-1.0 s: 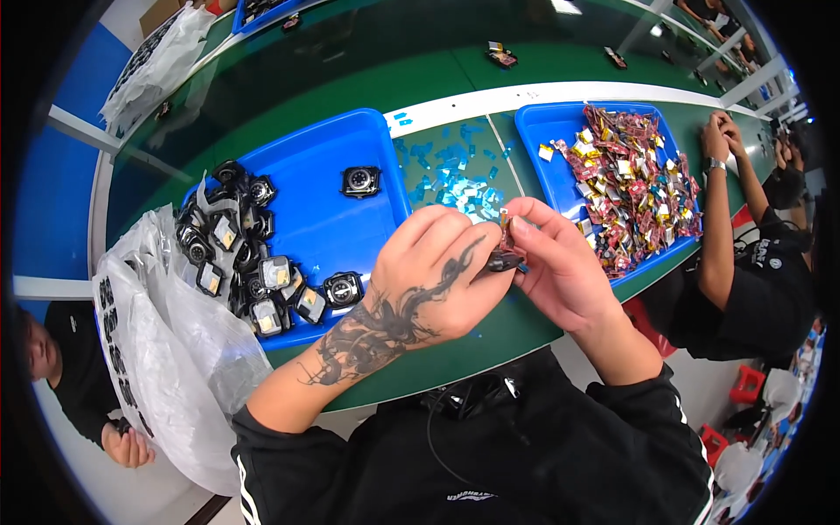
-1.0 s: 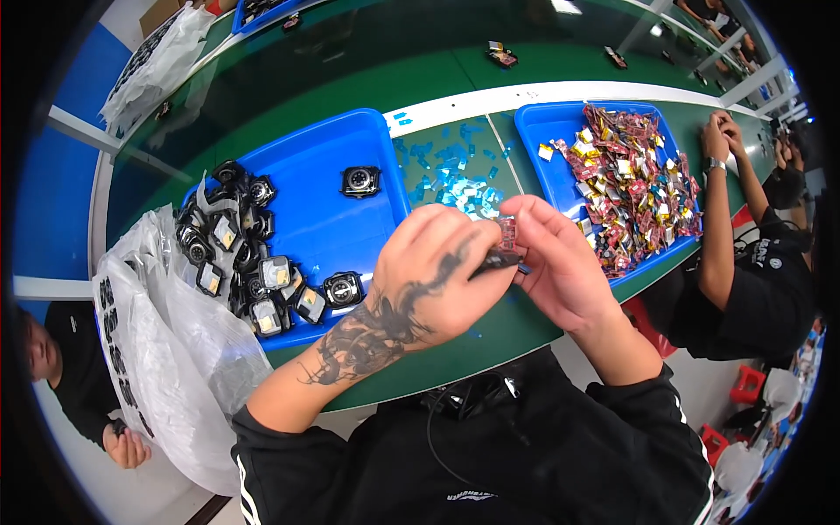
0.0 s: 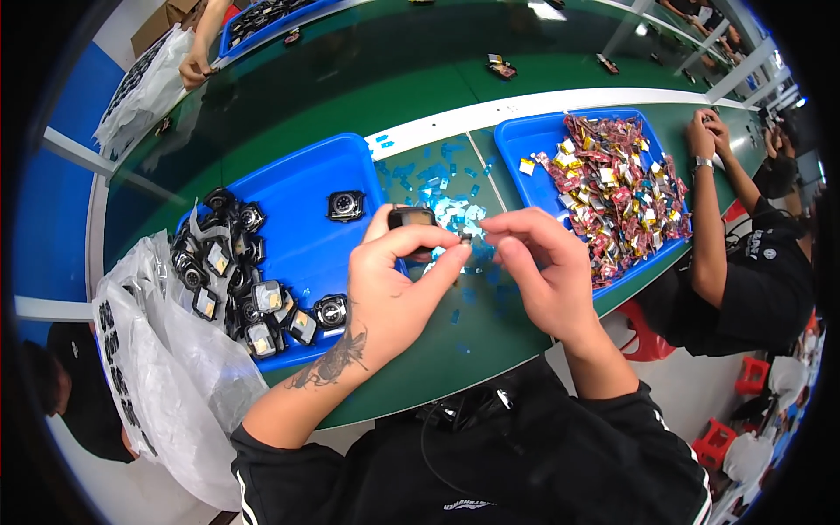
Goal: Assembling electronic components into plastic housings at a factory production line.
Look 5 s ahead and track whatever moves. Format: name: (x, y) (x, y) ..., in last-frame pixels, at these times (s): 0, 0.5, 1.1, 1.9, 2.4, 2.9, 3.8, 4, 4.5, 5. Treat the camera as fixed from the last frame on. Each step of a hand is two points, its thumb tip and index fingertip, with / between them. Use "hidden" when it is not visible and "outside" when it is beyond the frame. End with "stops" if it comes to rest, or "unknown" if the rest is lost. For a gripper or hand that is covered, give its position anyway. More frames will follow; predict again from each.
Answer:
black plastic watch housing: (412, 226) (446, 228) (464, 232) (457, 229) (469, 246) (473, 236) (425, 59) (430, 79) (454, 68) (454, 68)
red circuit board with battery: (467, 239) (476, 253) (476, 254) (475, 255) (501, 263) (489, 255) (421, 74) (422, 83) (447, 69) (447, 69)
black plastic watch housing: (345, 205) (345, 205) (345, 205) (345, 205) (345, 205) (345, 205) (345, 205) (354, 199) (376, 186) (405, 199)
left hand: (464, 257)/(459, 242) (463, 248)/(455, 186) (474, 267)/(473, 199) (456, 252)/(468, 198) (473, 279)/(483, 262) (478, 273)/(491, 231) (342, 205)/(351, 166) (354, 227)/(352, 205) (358, 172)/(372, 152) (405, 195)/(411, 171)
right hand: (493, 247)/(487, 228) (504, 247)/(502, 231) (481, 249)/(485, 238) (504, 260)/(505, 239) (514, 261)/(513, 249) (497, 259)/(518, 227) (452, 79)/(454, 56) (443, 87)/(454, 63) (482, 57)/(488, 50) (547, 160)/(551, 147)

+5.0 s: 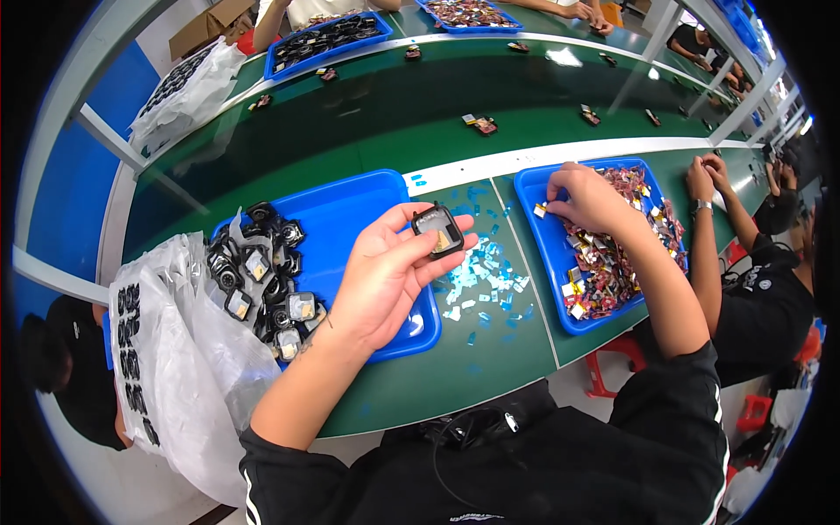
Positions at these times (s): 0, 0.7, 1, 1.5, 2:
black plastic watch housing: (437, 231) (431, 245) (445, 253) (441, 252) (478, 267)
red circuit board with battery: hidden hidden (567, 226) (577, 230) (520, 296)
left hand: (436, 228)/(440, 209) (440, 235)/(424, 225) (452, 246)/(441, 233) (453, 247)/(457, 224) (506, 321)/(510, 297)
right hand: (552, 205)/(556, 194) (575, 225)/(581, 209) (574, 241)/(568, 220) (589, 236)/(590, 224) (524, 301)/(523, 270)

